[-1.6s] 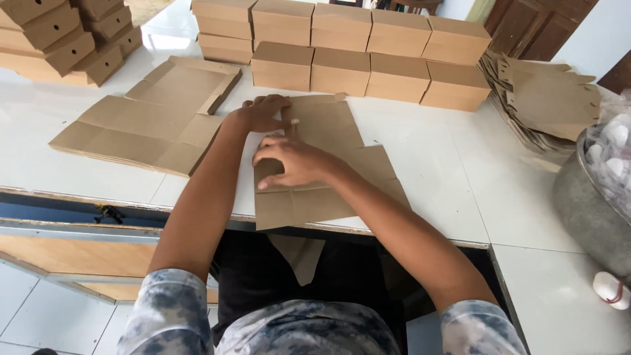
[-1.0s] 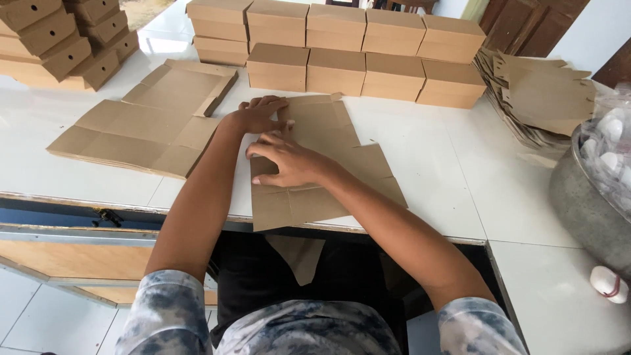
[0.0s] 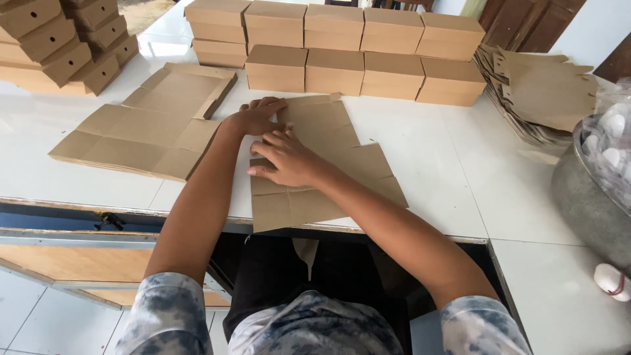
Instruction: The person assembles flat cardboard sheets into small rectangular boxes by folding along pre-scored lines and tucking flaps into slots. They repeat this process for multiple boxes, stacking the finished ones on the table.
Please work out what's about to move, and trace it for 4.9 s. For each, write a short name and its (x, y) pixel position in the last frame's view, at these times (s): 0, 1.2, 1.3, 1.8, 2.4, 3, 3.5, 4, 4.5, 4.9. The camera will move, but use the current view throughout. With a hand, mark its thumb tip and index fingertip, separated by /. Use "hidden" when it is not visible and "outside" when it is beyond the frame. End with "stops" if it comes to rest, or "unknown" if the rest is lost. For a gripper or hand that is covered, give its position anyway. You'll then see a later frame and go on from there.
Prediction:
left hand: (285, 127)/(285, 105) (288, 126)/(288, 104) (292, 130)/(289, 104) (292, 137)/(288, 105) (294, 138)/(288, 105) (292, 119)/(288, 103) (294, 110)/(288, 99) (288, 113)/(287, 101) (277, 98)/(278, 85) (266, 88)/(267, 89)
right hand: (247, 170)/(254, 157) (276, 152)/(273, 144) (286, 155)/(277, 143) (286, 161)/(277, 143) (297, 162)/(281, 146) (272, 166)/(275, 140) (267, 167)/(270, 138) (265, 162)/(267, 139) (264, 164)/(265, 138) (260, 170)/(257, 144)

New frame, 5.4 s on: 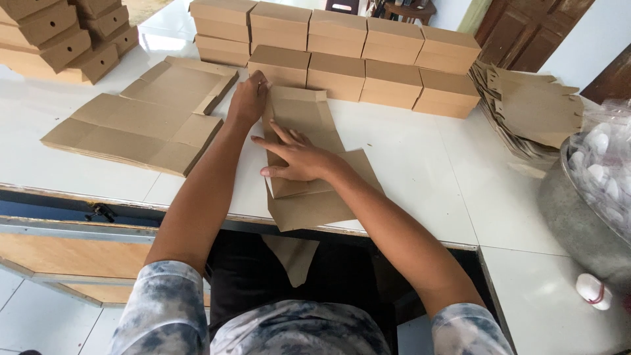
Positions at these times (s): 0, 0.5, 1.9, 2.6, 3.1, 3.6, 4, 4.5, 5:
brown cardboard box blank: (314, 160) (313, 163) (318, 165) (319, 166) (323, 166) (314, 168) (318, 167) (312, 184) (309, 183)
left hand: (265, 83)/(264, 87) (273, 104)/(270, 99) (293, 114)/(292, 99) (294, 114)/(293, 102) (297, 114)/(295, 102) (307, 120)/(317, 99) (312, 120)/(312, 110) (308, 114)/(315, 105) (292, 112)/(296, 110)
right hand: (258, 173)/(256, 141) (260, 175)/(257, 145) (227, 297)/(215, 277) (257, 247)/(267, 197) (259, 242)/(275, 191) (279, 243)/(265, 210) (274, 238)/(255, 197) (330, 93)/(334, 86) (310, 125)/(312, 102)

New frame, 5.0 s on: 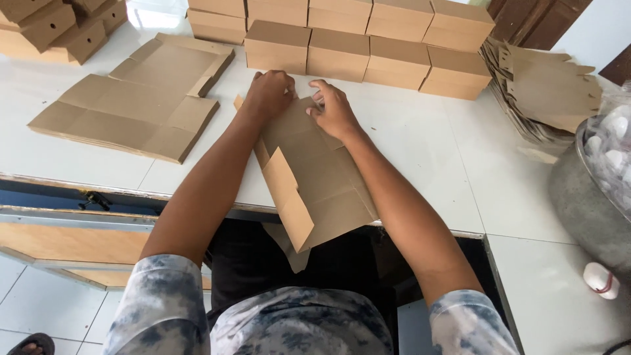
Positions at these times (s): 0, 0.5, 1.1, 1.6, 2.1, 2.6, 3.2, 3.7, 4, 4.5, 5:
brown cardboard box blank: (308, 170) (306, 169) (305, 168) (306, 168) (305, 175) (296, 160) (293, 169) (292, 169) (297, 164) stops
left hand: (289, 95)/(293, 93) (286, 94)/(292, 88) (285, 95)/(292, 91) (287, 93)/(291, 86) (289, 97)/(291, 94) (278, 78)/(278, 81) (276, 86)/(283, 83) (280, 89)/(289, 84) (285, 78)/(287, 73) (289, 70)/(290, 63) (283, 79)/(285, 71)
right hand: (309, 109)/(311, 85) (301, 109)/(301, 85) (281, 120)/(288, 101) (304, 134)/(307, 140) (311, 105)/(325, 118) (313, 120)/(311, 111) (301, 135)/(299, 130) (299, 129)/(302, 119) (294, 118)/(293, 95) (299, 110)/(292, 88) (301, 110)/(295, 103)

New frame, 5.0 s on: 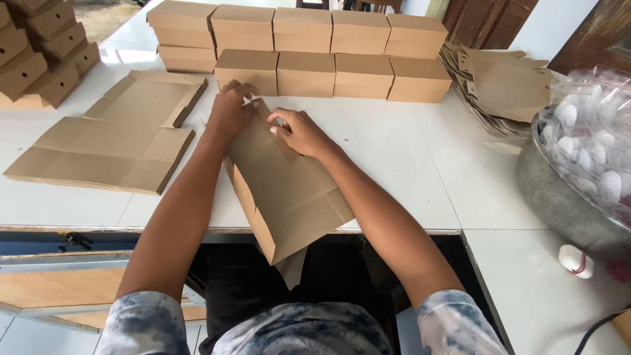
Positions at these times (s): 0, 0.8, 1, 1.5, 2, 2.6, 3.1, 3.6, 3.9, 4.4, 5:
left hand: (255, 101)/(257, 93) (255, 113)/(263, 109) (255, 113)/(263, 110) (255, 117)/(264, 109) (262, 120)/(275, 113) (255, 120)/(261, 116) (245, 116)/(249, 112) (242, 113)/(245, 108) stops
right hand: (275, 128)/(269, 122) (276, 131)/(270, 132) (277, 131)/(272, 132) (277, 134)/(270, 133) (277, 114)/(274, 111) (295, 137)/(310, 148) (293, 133)/(309, 144) (289, 120)/(297, 138) (276, 160)/(271, 148) (277, 164)/(264, 142) (281, 162)/(279, 152)

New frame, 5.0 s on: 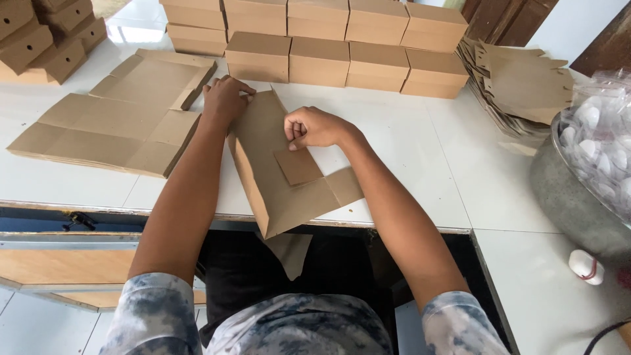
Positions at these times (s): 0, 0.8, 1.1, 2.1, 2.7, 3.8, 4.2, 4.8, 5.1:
brown cardboard box blank: (282, 163) (280, 162) (272, 127) (267, 105) (258, 109) (292, 163) stops
left hand: (248, 98)/(254, 93) (245, 97)/(243, 93) (218, 65)/(209, 64) (193, 64)/(192, 65) (196, 68)/(191, 60) (259, 79)/(263, 70) (261, 85)/(257, 76) (259, 58)/(260, 42) (263, 204)/(283, 163)
right hand: (291, 150)/(290, 140) (280, 117)/(279, 107) (306, 88)/(312, 87) (312, 82)/(321, 76) (296, 120)/(291, 114) (296, 95)/(303, 85) (321, 105)/(313, 71) (309, 97)/(312, 98) (344, 150)/(336, 138)

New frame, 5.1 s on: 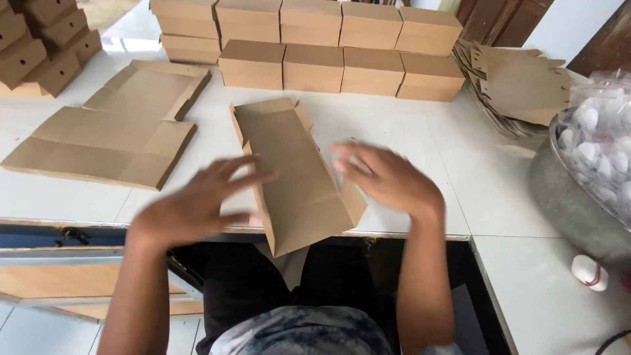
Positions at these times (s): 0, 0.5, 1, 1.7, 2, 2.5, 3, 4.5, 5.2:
brown cardboard box blank: (290, 173) (284, 180) (283, 175) (288, 146) (280, 145) (267, 92) (320, 98) (317, 115) (310, 104)
left hand: (258, 218)/(278, 176) (298, 246)/(271, 192) (295, 240)/(271, 192) (262, 161)/(259, 138) (243, 175)/(243, 135) (225, 128)/(180, 70) (292, 103)/(290, 95) (280, 84)/(279, 64) (272, 70)/(261, 45)
right hand: (338, 163)/(330, 149) (340, 237)/(329, 218) (331, 229)/(332, 191) (323, 157)/(309, 126) (319, 140)/(300, 120) (325, 109)/(310, 33) (347, 98)/(349, 89) (348, 77)/(348, 73) (327, 98)/(335, 82)

